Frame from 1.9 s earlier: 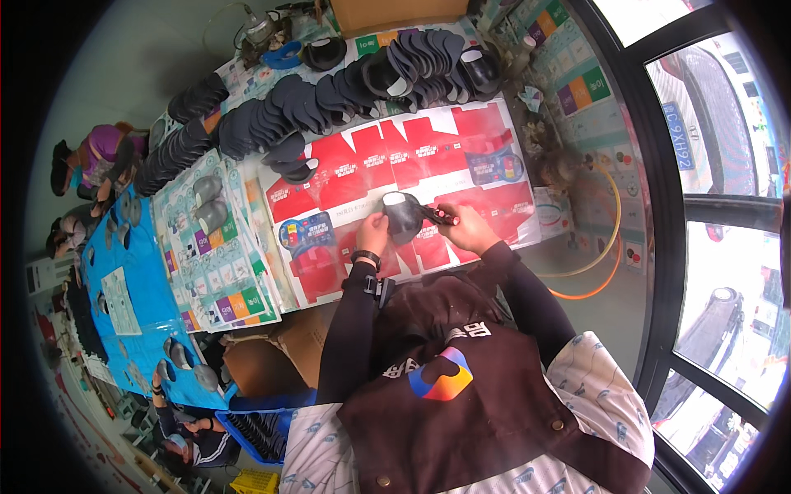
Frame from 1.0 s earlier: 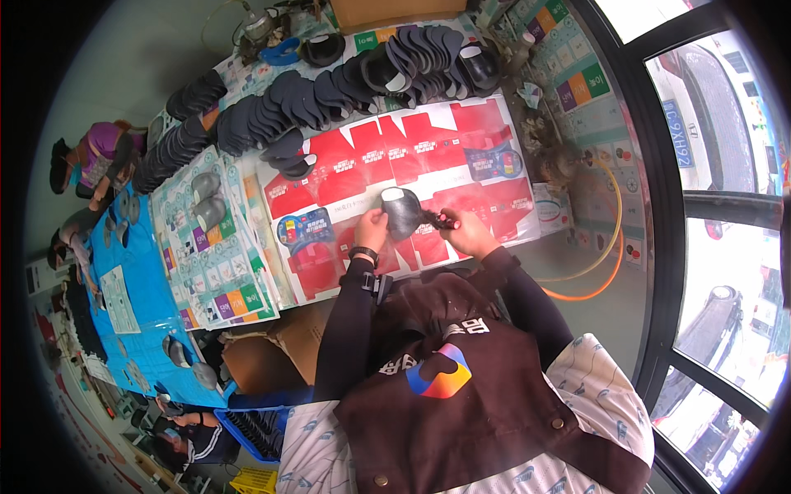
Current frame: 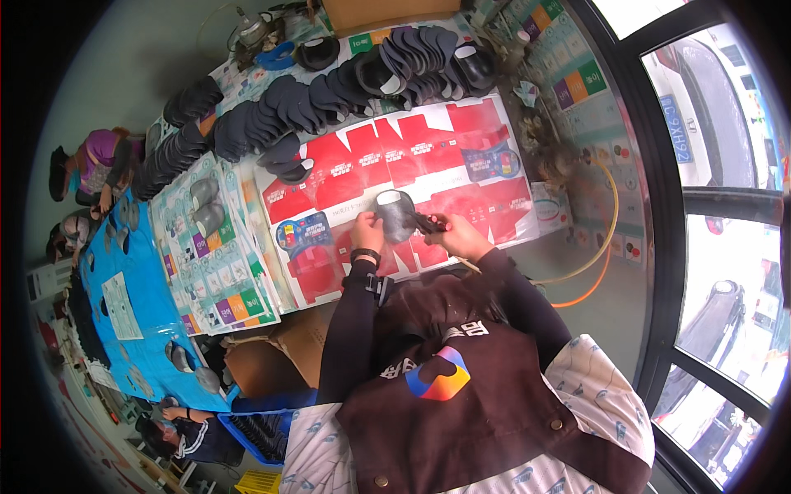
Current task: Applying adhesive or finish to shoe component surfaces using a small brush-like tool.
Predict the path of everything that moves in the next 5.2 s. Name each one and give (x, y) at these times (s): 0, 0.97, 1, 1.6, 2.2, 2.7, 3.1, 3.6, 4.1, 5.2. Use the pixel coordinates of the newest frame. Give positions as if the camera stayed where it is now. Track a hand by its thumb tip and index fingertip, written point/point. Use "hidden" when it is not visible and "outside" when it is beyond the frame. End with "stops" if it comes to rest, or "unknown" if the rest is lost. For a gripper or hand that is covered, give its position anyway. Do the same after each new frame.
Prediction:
black spray gun with hoses: (430, 224) (422, 213) (423, 211) (457, 210) (460, 209) (458, 233) (472, 248) (468, 215) (497, 200) (434, 202)
dark curved shoe piece with white patch: (395, 215) (393, 215) (393, 215) (391, 215) (225, 255) (216, 250) stops
dark curved shoe piece with white patch: (293, 170) (293, 170) (293, 170) (293, 170) (293, 170) (293, 170) (295, 176) (310, 223) (372, 206) (406, 213)
left hand: (383, 218)/(372, 215) (340, 228)/(340, 226) (342, 227)/(342, 225) (382, 220)/(380, 227) (227, 271)/(227, 272) (248, 230)/(234, 225) (285, 175)/(280, 171) (293, 237)/(279, 218) (361, 229)/(337, 205) (391, 215)/(385, 209)
right hand: (431, 238)/(429, 234) (423, 223)/(418, 214) (423, 222)/(418, 213) (462, 225)/(460, 207) (468, 225)/(456, 218) (463, 252)/(452, 234) (478, 266)/(472, 243) (477, 232)/(465, 219) (503, 217)/(491, 205) (438, 210)/(436, 204)

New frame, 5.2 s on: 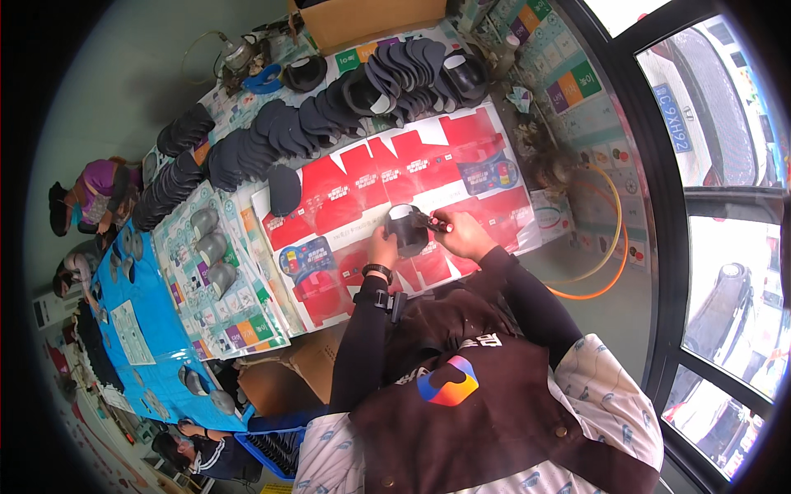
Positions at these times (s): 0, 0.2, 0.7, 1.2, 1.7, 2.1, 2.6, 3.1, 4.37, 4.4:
black spray gun with hoses: (433, 222) (434, 229) (444, 222) (448, 223) (446, 234) (444, 232) (445, 243) (449, 243) (425, 220) (423, 220)
left hand: (392, 233)/(386, 227) (393, 232)/(389, 228) (397, 227)/(393, 223) (398, 226)/(395, 221) (392, 227)/(388, 222) (390, 230)/(387, 225) (399, 228)/(391, 223) (404, 228)/(394, 222) (349, 241)/(348, 239) (349, 240)/(349, 239)
right hand: (437, 231)/(435, 224) (437, 232)/(436, 227) (448, 228)/(448, 225) (455, 229)/(455, 227) (449, 241)/(448, 237) (446, 242)/(445, 231) (452, 245)/(450, 242) (457, 246)/(457, 243) (426, 233)/(422, 226) (426, 232)/(420, 225)

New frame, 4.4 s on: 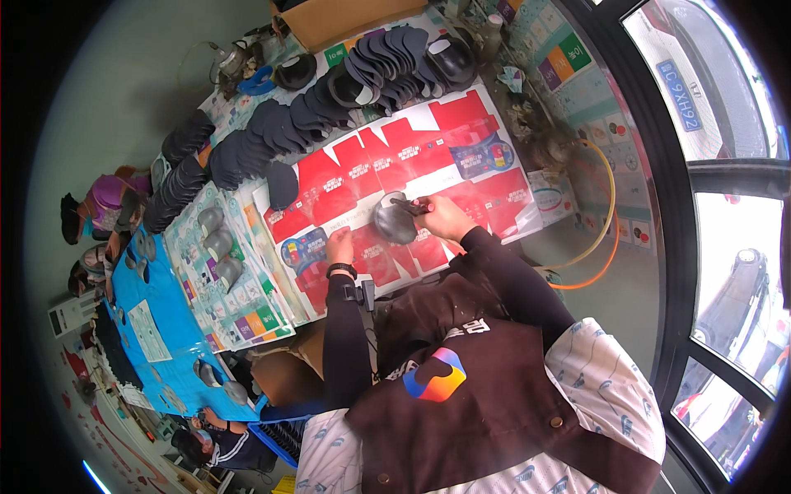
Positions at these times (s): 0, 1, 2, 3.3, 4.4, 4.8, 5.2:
black spray gun with hoses: (414, 206) (472, 199) (447, 224) (465, 217) (469, 190) (471, 190) (488, 198)
dark curved shoe piece with white patch: (395, 219) (348, 227) (241, 295) stops
dark curved shoe piece with white patch: (283, 185) (283, 185) (278, 186) (339, 238) (442, 226) (430, 222) (406, 221)
left hand: (349, 230)/(349, 228) (344, 237)/(342, 238) (294, 205)/(257, 207) (325, 227)/(337, 218) (393, 200)/(422, 201) (402, 226)/(410, 204) (397, 212)/(400, 209)
right hand: (416, 218)/(412, 211) (480, 211)/(467, 204) (455, 244)/(444, 232) (473, 234)/(461, 222) (462, 210)/(460, 199) (465, 204)/(464, 198) (490, 214)/(482, 204)

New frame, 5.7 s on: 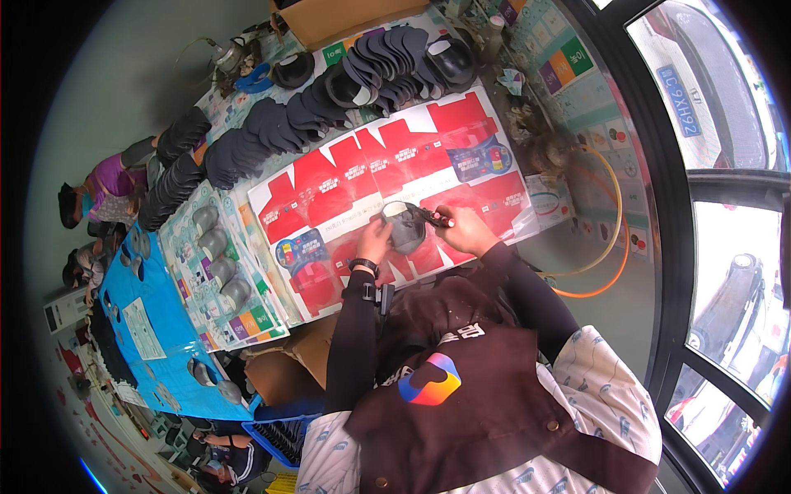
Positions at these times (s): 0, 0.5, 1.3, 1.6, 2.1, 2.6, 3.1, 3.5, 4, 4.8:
black spray gun with hoses: (434, 217) (434, 224) (440, 216) (438, 219) (423, 219) (443, 215) (466, 204) (457, 216) (442, 239) (454, 231)
dark curved shoe piece with white patch: (403, 226) (406, 227) (405, 227) (404, 227) (401, 226) (403, 225) (294, 270) (259, 320) (260, 315) (251, 321)
left hand: (388, 224)/(386, 220) (398, 227)/(386, 217) (401, 226)/(387, 215) (391, 228)/(382, 219) (371, 230)/(373, 226) (383, 231)/(380, 233) (294, 285)/(289, 277) (270, 329)/(265, 329) (269, 329)/(268, 325) (283, 230)/(274, 230)
right hand: (438, 226)/(439, 220) (441, 231)/(443, 224) (448, 227)/(448, 220) (438, 226)/(440, 218) (422, 226)/(419, 219) (449, 226)/(448, 216) (471, 218)/(463, 208) (463, 230)/(456, 225) (449, 251)/(442, 246) (458, 252)/(454, 237)

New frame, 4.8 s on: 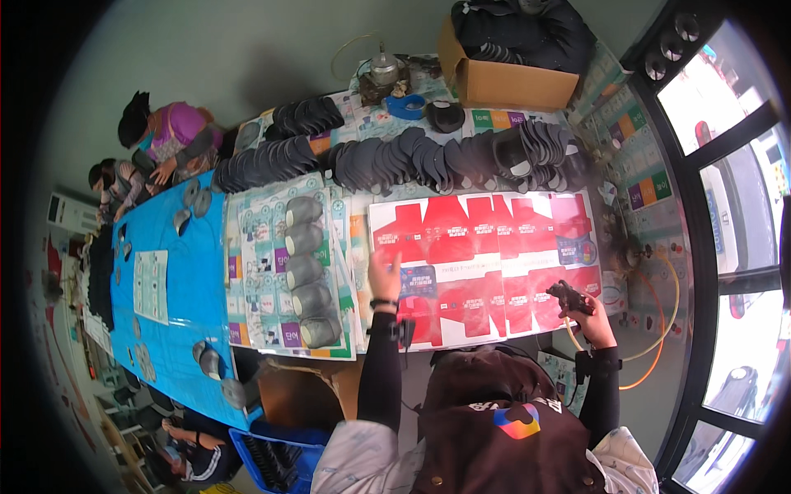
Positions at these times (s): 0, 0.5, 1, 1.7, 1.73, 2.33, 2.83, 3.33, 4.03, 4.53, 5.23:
black spray gun with hoses: (570, 298) (582, 332) (572, 313) (572, 293) (573, 292) (576, 293) (548, 298) (544, 289) (546, 301) (545, 304) (550, 293)
dark curved shoe piece with white patch: hidden hidden (325, 156) (430, 186) (442, 193) (518, 307) (517, 293) (519, 294) (521, 295) (518, 294) (525, 295)
left hand: (396, 255)/(381, 252) (345, 181)/(332, 194) (326, 159)/(318, 161) (409, 204)/(391, 179) (423, 217)/(399, 187) (484, 310)/(472, 299) (492, 296)/(480, 286) (489, 292)/(481, 288) (491, 292)/(484, 287) (483, 293)/(480, 289) (498, 294)/(488, 289)
right hand: (569, 314)/(568, 303) (579, 344)/(580, 335) (567, 324)/(568, 314) (569, 304)/(569, 291) (570, 303)/(571, 289) (579, 305)/(572, 296) (553, 308)/(549, 303) (549, 299)/(546, 294) (548, 310)/(544, 304) (548, 307)/(544, 301) (556, 298)/(552, 297)

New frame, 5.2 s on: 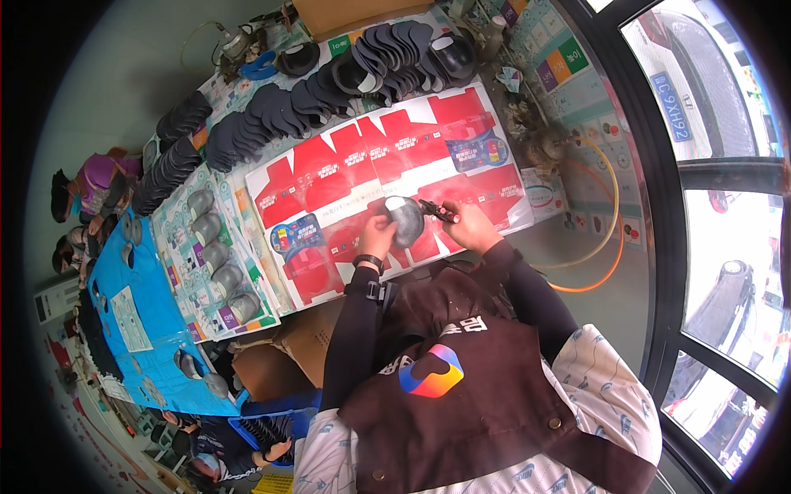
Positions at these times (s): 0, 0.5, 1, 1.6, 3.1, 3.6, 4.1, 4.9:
black spray gun with hoses: (439, 211) (419, 218) (417, 208) (422, 222) (441, 195) (422, 199) (418, 192) (414, 190)
dark curved shoe piece with white patch: (403, 221) (396, 222) (393, 222) (393, 222) (196, 221) (160, 235) (169, 205) (171, 233)
left hand: (395, 222)/(386, 218) (375, 227)/(371, 222) (360, 230)/(357, 225) (361, 224)/(359, 226) (202, 238)/(200, 236) (167, 250)/(168, 253) (185, 214)/(184, 215) (182, 248)/(182, 250)
right hand: (445, 216)/(444, 214) (423, 233)/(420, 226) (420, 218)/(418, 208) (421, 231)/(416, 220) (454, 210)/(442, 200) (432, 214)/(422, 204) (427, 204)/(422, 197) (430, 212)/(416, 200)

